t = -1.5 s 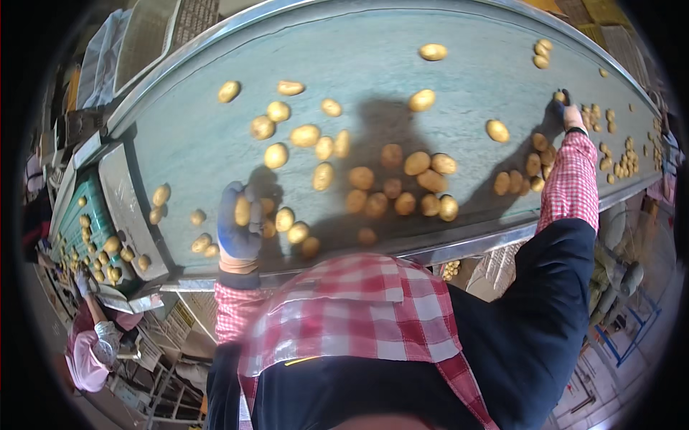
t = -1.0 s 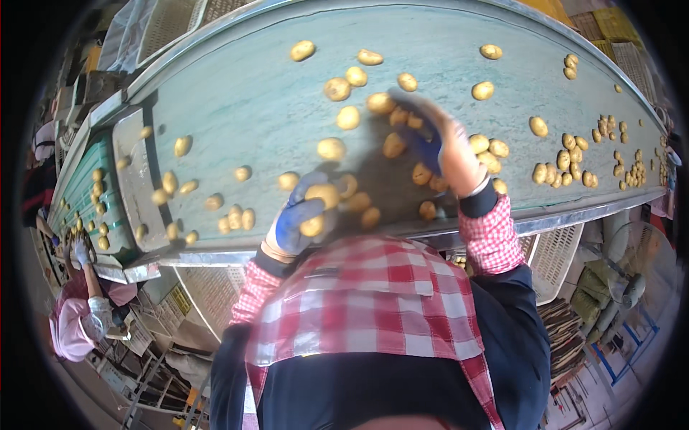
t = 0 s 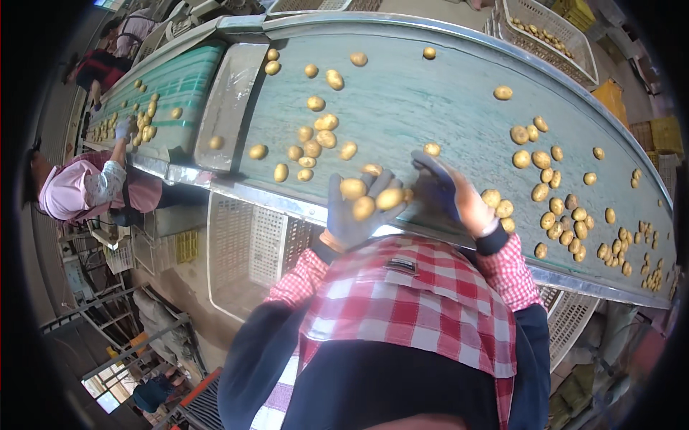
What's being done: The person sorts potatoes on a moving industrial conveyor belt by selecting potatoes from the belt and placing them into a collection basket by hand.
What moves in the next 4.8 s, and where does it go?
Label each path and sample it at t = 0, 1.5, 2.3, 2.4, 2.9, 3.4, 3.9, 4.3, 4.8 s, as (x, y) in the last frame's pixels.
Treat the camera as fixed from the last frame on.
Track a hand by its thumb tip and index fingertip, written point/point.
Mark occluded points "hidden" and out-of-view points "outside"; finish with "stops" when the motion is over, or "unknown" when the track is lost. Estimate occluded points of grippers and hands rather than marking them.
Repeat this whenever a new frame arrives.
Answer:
handful of yellow potatoes: (368, 199) (367, 187) (321, 184) (308, 178) (267, 83) outside hidden hidden hidden
left hand: (336, 174)/(378, 174) (333, 160)/(374, 154) (340, 177)/(339, 158) (314, 159)/(314, 162) (274, 63)/(274, 79) outside (396, 192)/(408, 181) (359, 208)/(370, 197) (283, 172)/(286, 156)
right hand: (427, 185)/(422, 158) (424, 100)/(418, 90) (372, 176)/(380, 150) (377, 161)/(386, 134) (502, 161)/(507, 154) (573, 176)/(575, 170) (527, 229)/(544, 223) (462, 217)/(465, 201) (392, 216)/(384, 193)

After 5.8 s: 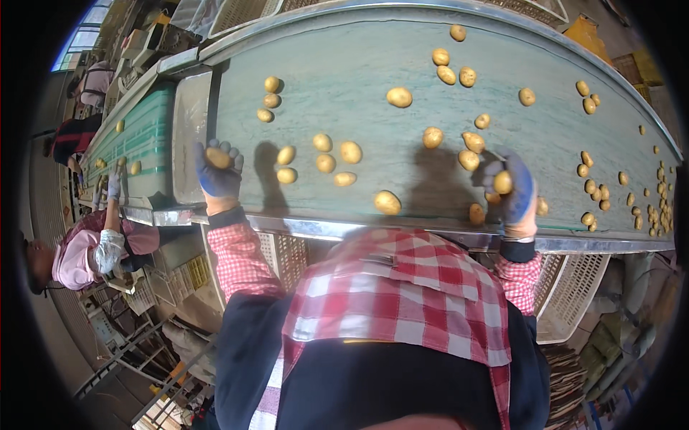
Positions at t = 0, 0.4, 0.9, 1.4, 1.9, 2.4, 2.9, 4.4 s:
handful of yellow potatoes: (219, 158) (254, 92) (287, 45) (512, 129) (598, 263) (571, 266) (510, 248) outside
yellow potato: (503, 183) (405, 201) (535, 152) (556, 150) hidden hidden hidden hidden
left hand: (199, 146)/(215, 140) (242, 107)/(233, 96) (290, 50)/(280, 38) (519, 117)/(520, 117) (604, 255)/(610, 242) (579, 237)/(593, 236) (492, 209)/(521, 224) outside
right hand: (505, 165)/(492, 153) (422, 213)/(404, 203) (541, 132)/(521, 123) (564, 173)/(569, 146) (628, 256)/(632, 212) (562, 248)/(576, 206) (610, 220)/(620, 213) (531, 117)/(530, 106)

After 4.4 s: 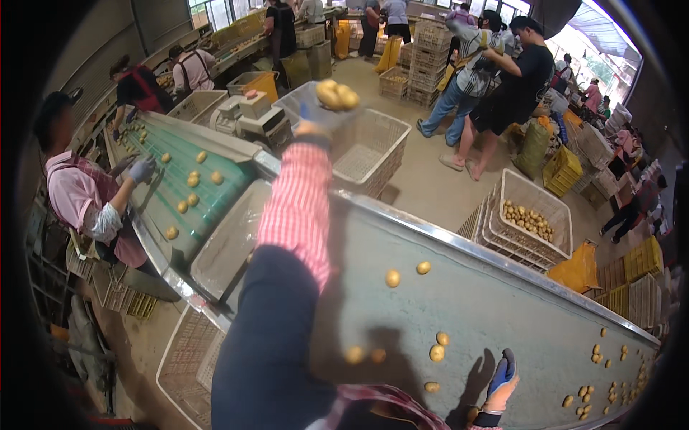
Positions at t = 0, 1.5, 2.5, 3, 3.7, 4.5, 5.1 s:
yellow potato: hidden hidden hidden hidden hidden (401, 367) (408, 342)
left hand: (324, 93)/(344, 94) (377, 427)/(384, 409) (426, 412)/(436, 401) (408, 409)/(419, 399) (399, 369)/(405, 351) (392, 388)/(396, 371) (411, 350)/(420, 335)
right hand: (505, 362)/(508, 354) outside (494, 389)/(502, 376) (483, 377)/(486, 367) (502, 414)/(503, 406) (492, 396)/(492, 387) (479, 422)/(472, 413)

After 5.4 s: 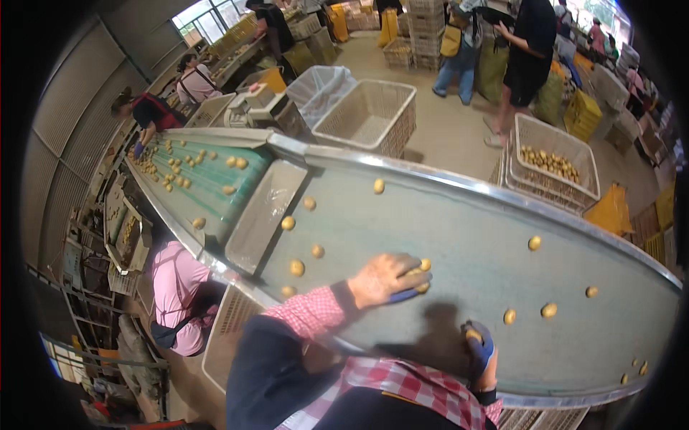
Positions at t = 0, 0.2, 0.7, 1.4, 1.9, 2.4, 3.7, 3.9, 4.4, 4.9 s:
yellow potato: (422, 275) (322, 67) hidden hidden hidden hidden hidden hidden hidden hidden
handful of yellow potatoes: (474, 335) (490, 320) (460, 350) (398, 344) (431, 343) (469, 344) (473, 345) (472, 347) (470, 345) (467, 351)
left hand: (413, 276)/(423, 264) (321, 95)/(306, 80) (398, 328)/(420, 318) (395, 352)/(403, 341) (432, 347)/(436, 337) (401, 318)/(402, 307) (402, 264)/(404, 250) (406, 253)/(410, 244) (420, 315)/(425, 302) (351, 298)/(353, 279)
right hand: (473, 335)/(469, 326) (488, 324)/(485, 313) (457, 354)/(465, 337) (428, 359)/(428, 345) (478, 346)/(473, 338) (467, 343)/(471, 330) (469, 343)/(472, 338) (477, 337)/(471, 336) (479, 337)/(467, 327) (457, 351)/(456, 342)

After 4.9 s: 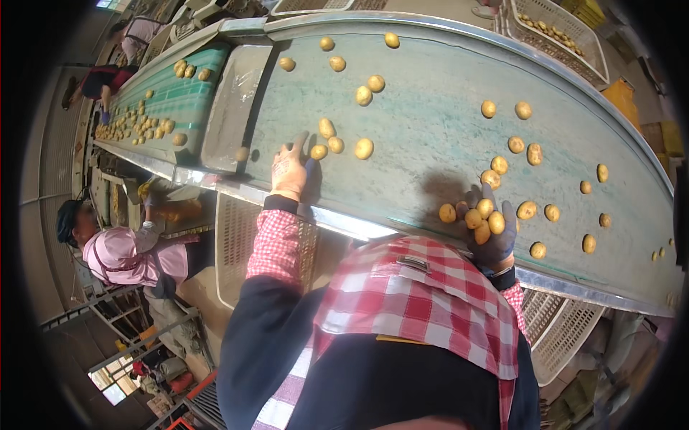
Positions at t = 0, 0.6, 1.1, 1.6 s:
handful of yellow potatoes: (484, 219) (496, 221) (490, 214) (579, 279)
yellow potato: hidden (343, 158) (306, 126) hidden
left hand: (306, 162)/(303, 136) (345, 164)/(341, 142) (315, 131)/(309, 113) (479, 222)/(493, 205)
right hand: (469, 220)/(466, 204) (493, 217)/(486, 196) (499, 210)/(483, 188) (589, 287)/(590, 271)

